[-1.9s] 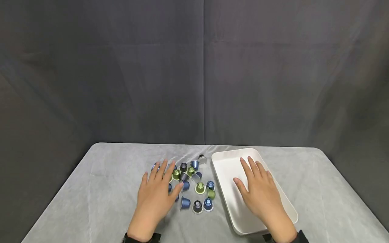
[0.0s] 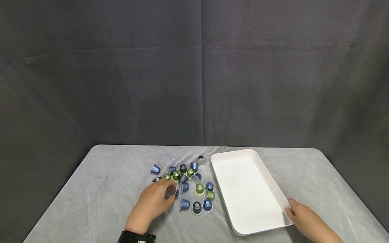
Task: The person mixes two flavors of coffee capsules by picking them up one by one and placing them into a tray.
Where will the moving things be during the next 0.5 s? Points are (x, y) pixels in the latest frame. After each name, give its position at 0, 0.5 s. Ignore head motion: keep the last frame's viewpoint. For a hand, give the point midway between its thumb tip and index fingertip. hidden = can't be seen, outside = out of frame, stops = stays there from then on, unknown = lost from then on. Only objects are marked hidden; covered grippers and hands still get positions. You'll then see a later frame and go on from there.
blue coffee capsule: (173, 192) (192, 191)
left hand: (178, 187) (196, 187)

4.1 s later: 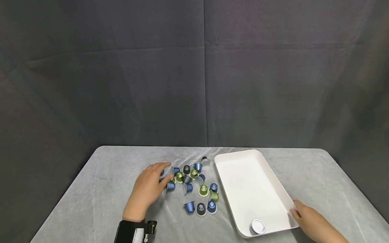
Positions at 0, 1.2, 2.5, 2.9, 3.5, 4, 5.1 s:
black coffee capsule: hidden (161, 182) (169, 174) (195, 179) (226, 196) (242, 212) (245, 228)
left hand: (174, 168) (168, 178) (174, 170) (199, 175) (227, 191) (238, 203) (246, 214)

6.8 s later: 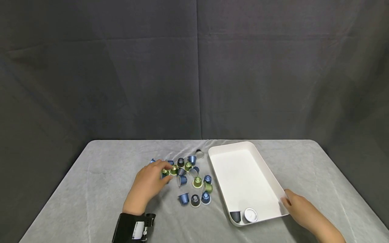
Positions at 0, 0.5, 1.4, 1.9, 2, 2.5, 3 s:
blue coffee capsule: hidden (165, 179) (165, 179) (164, 178) (164, 177) (162, 172) (174, 169)

